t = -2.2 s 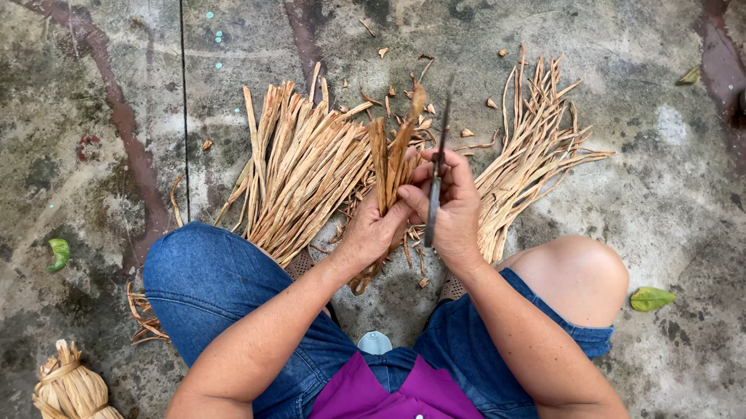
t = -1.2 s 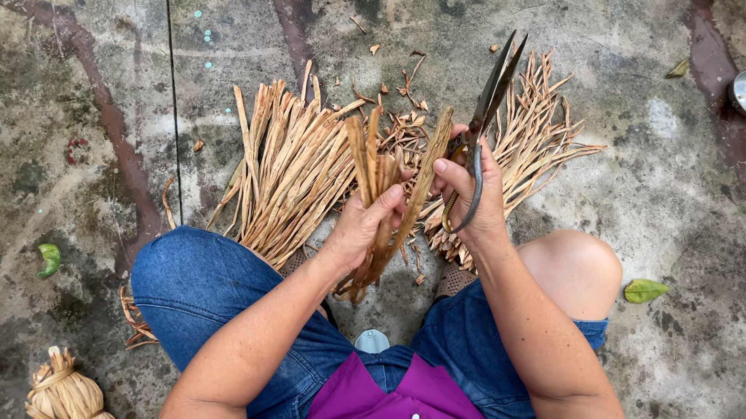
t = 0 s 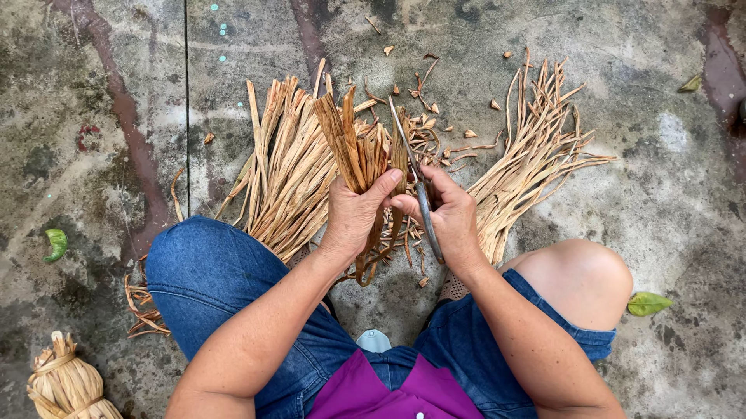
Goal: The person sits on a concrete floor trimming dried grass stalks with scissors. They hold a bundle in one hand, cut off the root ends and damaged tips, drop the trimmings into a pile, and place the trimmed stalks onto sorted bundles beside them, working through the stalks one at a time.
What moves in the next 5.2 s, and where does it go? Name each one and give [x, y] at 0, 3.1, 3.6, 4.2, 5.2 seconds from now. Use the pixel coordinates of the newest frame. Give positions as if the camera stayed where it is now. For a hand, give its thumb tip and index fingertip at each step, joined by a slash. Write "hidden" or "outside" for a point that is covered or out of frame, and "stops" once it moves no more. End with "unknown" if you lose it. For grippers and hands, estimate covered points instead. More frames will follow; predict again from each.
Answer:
large metal scissors: [420, 183] [525, 132] [526, 132] [520, 143] [509, 158]
bunch of dried stalks: [369, 186] [412, 264] [418, 277] [223, 201] [406, 199]
right hand: [395, 201]/[410, 170] [490, 154]/[496, 146] [488, 154]/[494, 147] [478, 164]/[500, 128] [461, 182]/[483, 146]

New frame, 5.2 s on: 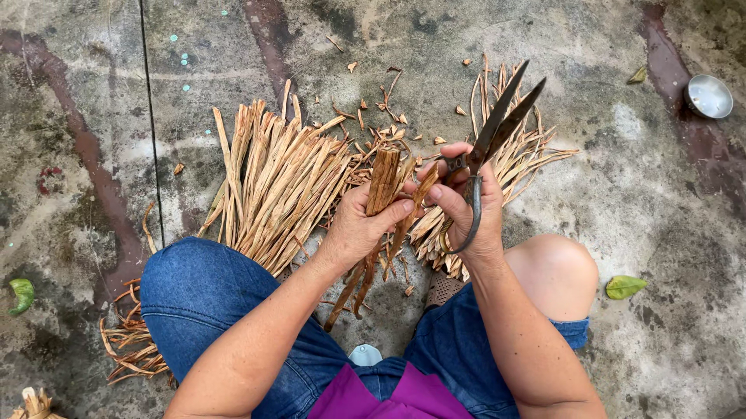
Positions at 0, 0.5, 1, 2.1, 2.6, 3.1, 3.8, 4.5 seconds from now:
large metal scissors: [473, 162] [450, 164] [410, 184] [441, 172] [467, 165] [456, 162] [430, 181] [406, 193]
bunch of dried stalks: [381, 209] [371, 200] [363, 195] [394, 204] [388, 215] [389, 210] [368, 200] [366, 195]
left hand: [408, 205]/[412, 193] [394, 187]/[395, 179] [384, 179]/[385, 171] [412, 203]/[393, 183] [409, 203]/[410, 188] [407, 198]/[406, 188] [387, 179]/[386, 169] [385, 177]/[381, 169]
right hand: [432, 189]/[448, 152] [414, 190]/[431, 152] [382, 212]/[406, 166] [403, 194]/[428, 162] [431, 185]/[448, 149] [422, 180]/[435, 152] [398, 200]/[416, 157] [378, 211]/[396, 175]

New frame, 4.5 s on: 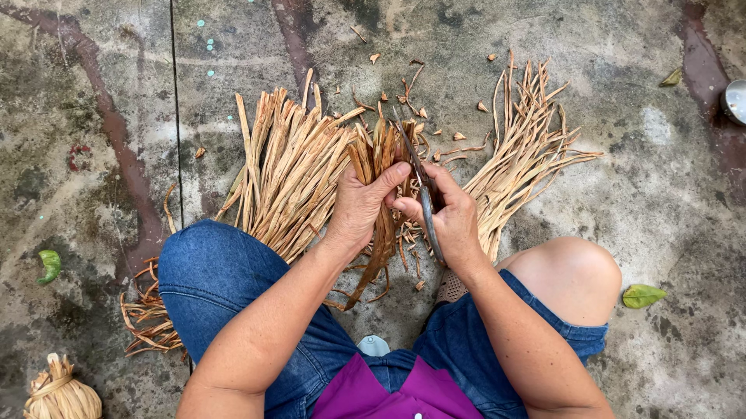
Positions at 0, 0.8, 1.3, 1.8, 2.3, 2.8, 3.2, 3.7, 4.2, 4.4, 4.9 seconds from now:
large metal scissors: [423, 186] [417, 176] [481, 164] [412, 222] [356, 273] [416, 192] [413, 184] [417, 191] [408, 195] [404, 192] [423, 174]
bunch of dried stalks: [382, 186] [380, 179] [467, 151] [347, 183] [307, 164] [303, 156] [321, 159] stops
left hand: [403, 169]/[399, 161] [386, 156]/[393, 147] [380, 148]/[393, 169] [321, 106]/[335, 93] [280, 80]/[300, 70] [318, 136]/[333, 133] [336, 149]/[360, 148] [330, 152]/[349, 151] [335, 157]/[328, 184] [339, 164]/[332, 190] [334, 160]/[349, 151]
right hand: [394, 203]/[414, 168] [382, 214]/[401, 166] [437, 166]/[456, 144] [386, 248]/[386, 221] [379, 284]/[352, 258] [399, 220]/[405, 176] [396, 214]/[402, 183] [399, 219]/[405, 186] [395, 224]/[408, 185] [392, 226]/[406, 183] [408, 210]/[412, 182]

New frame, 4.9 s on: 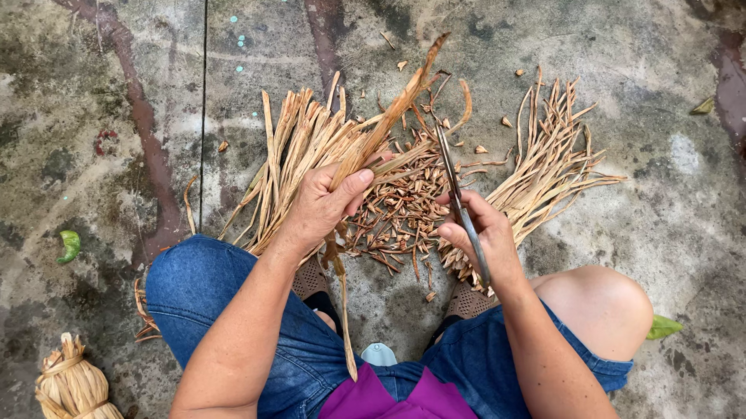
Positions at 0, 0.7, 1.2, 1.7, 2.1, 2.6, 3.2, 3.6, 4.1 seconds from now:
large metal scissors: [455, 194] [452, 197] [451, 197] [465, 197] [457, 194] [480, 202] [461, 199] [430, 204] [458, 179]
bunch of dried stalks: [350, 175] [355, 194] [356, 196] [353, 185] [353, 198] [306, 166] [317, 174] [315, 177] [326, 170]
left hand: [369, 175]/[384, 166] [373, 205]/[393, 200] [373, 206]/[393, 202] [365, 193]/[384, 190] [371, 205]/[386, 200] [323, 165]/[345, 159] [332, 175]/[356, 168] [329, 178]/[353, 172] [343, 169]/[366, 171]
right hand: [436, 230]/[441, 201] [436, 225]/[437, 207] [438, 226]/[438, 211] [450, 219]/[444, 198] [440, 220]/[442, 204] [468, 212]/[454, 201] [455, 213]/[439, 212] [432, 212]/[411, 210] [440, 189]/[436, 188]

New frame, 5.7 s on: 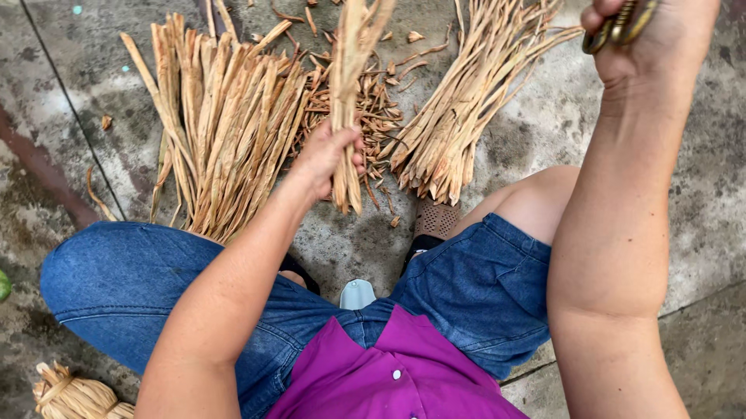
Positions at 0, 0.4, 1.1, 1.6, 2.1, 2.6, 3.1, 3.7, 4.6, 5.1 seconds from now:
large metal scissors: hidden [722, 46] outside [704, 55] [634, 46] outside outside [343, 67] [374, 26] [310, 105]
bunch of dried stalks: [344, 111] [419, 39] [467, 91] [468, 89] hidden hidden hidden hidden hidden hidden
bunch of dried stalks: hidden hidden hidden hidden hidden [251, 129] [214, 52] [317, 120] [292, 122] [246, 115]
left hand: [357, 129]/[359, 116] [444, 1]/[434, 2] [462, 148]/[445, 117] [422, 119]/[419, 100] [321, 130]/[315, 121] [265, 136]/[253, 135] [225, 78]/[235, 77] [344, 142]/[293, 70] [321, 127]/[321, 107] [266, 108]/[267, 94]

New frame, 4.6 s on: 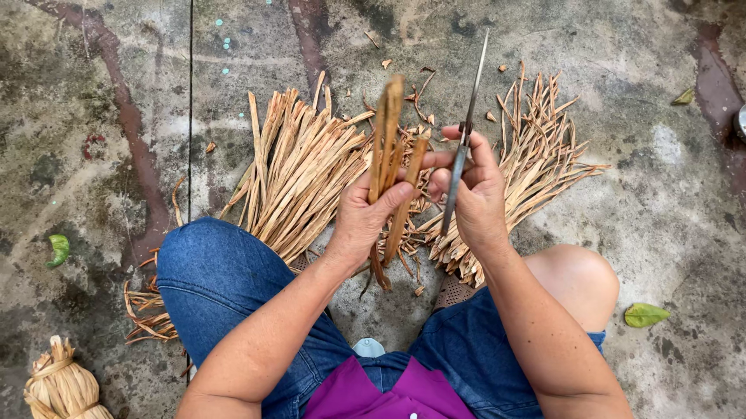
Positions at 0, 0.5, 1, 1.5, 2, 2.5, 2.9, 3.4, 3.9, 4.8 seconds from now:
large metal scissors: [465, 134] [405, 172] [404, 180] [439, 163] [452, 149] [432, 166] [409, 182] [440, 163] [471, 149] [404, 183]
bunch of dried stalks: [386, 180] [358, 168] [357, 168] [370, 180] [390, 185] [369, 183] [360, 178] [366, 180] [403, 202] [362, 190]
left hand: [407, 189]/[408, 176] [375, 167]/[376, 158] [371, 168]/[375, 162] [389, 176]/[392, 150] [405, 191]/[412, 167] [392, 185]/[396, 177] [383, 179]/[386, 172] [382, 177]/[391, 171] [424, 216]/[410, 189] [380, 178]/[379, 168]
right hand: [435, 172]/[446, 133] [388, 215]/[406, 155] [390, 215]/[403, 166] [404, 192]/[421, 157] [417, 179]/[435, 143] [404, 188]/[418, 148] [387, 209]/[401, 166] [407, 188]/[421, 160] [432, 174]/[451, 144] [378, 210]/[401, 164]

